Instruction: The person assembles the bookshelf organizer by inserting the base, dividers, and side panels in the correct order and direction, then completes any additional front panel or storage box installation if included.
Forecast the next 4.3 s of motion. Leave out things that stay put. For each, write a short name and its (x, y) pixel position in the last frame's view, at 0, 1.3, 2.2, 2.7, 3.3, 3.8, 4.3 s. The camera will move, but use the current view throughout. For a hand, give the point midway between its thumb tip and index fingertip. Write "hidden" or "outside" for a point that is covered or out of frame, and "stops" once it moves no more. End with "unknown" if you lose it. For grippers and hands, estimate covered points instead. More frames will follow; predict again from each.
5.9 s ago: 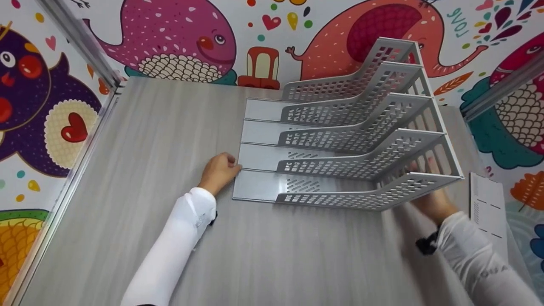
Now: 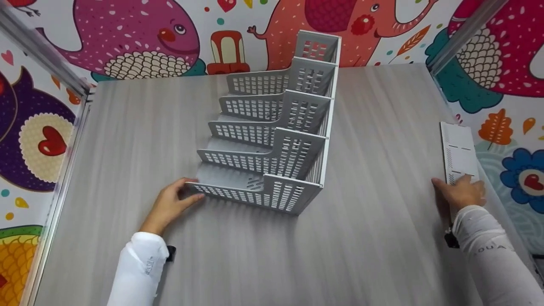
gray perforated file organizer: (276, 140) (307, 154) (312, 151) (312, 151) (312, 151) (297, 159) (293, 148)
long gray front panel: (460, 158) (400, 138) (388, 163) (369, 128) (378, 134) (368, 122) (367, 124)
left hand: (198, 191) (291, 182) (380, 178) (375, 151) (373, 183) (309, 114) (295, 68)
right hand: (451, 181) (405, 149) (382, 148) (374, 135) (388, 129) (378, 113) (375, 115)

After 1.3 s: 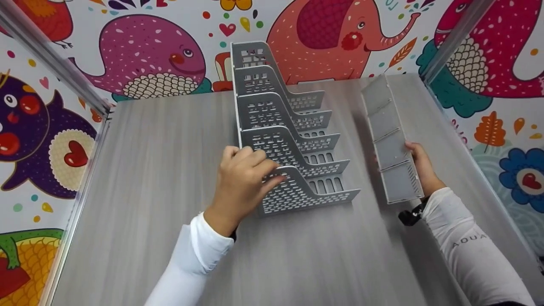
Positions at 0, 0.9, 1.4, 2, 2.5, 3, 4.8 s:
gray perforated file organizer: (285, 144) (281, 137) (281, 137) (281, 137) (269, 143) (273, 141) (282, 134)
long gray front panel: (389, 140) (367, 158) (354, 130) (367, 137) (357, 126) (355, 128) (352, 127)
left hand: (279, 176) (358, 170) (360, 150) (355, 176) (292, 115) (281, 78) (331, 169)
right hand: (395, 150) (364, 146) (360, 136) (376, 131) (365, 118) (362, 119) (359, 120)

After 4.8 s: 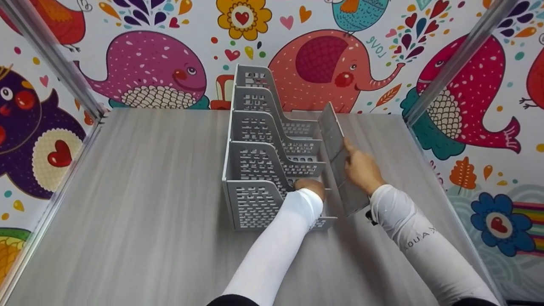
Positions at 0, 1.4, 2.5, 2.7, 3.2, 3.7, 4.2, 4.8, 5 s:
right hand: (346, 151) (342, 151) (339, 151) (338, 152) (338, 156) (339, 155) (336, 157) stops

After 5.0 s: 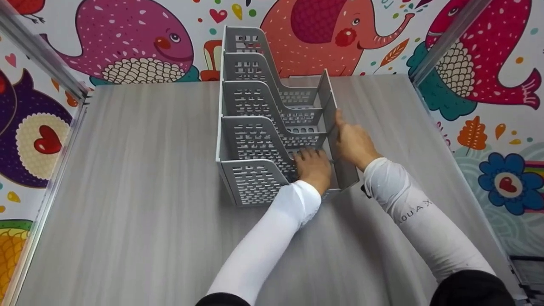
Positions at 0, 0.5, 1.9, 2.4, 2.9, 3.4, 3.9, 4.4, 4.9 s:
gray perforated file organizer: (267, 128) (267, 129) (271, 130) (271, 131) (271, 131) (269, 130) (268, 130) (262, 123) (269, 103)
long gray front panel: (333, 128) (332, 130) (329, 132) (330, 134) (328, 135) (324, 139) (324, 139) (326, 143) (302, 160)
left hand: (322, 160) (333, 198) (330, 198) (333, 199) (334, 202) (334, 202) (334, 202) (320, 201) (248, 188)
right hand: (338, 127) (337, 126) (326, 106) (325, 109) (320, 113) (318, 118) (319, 120) (315, 130) (315, 153)

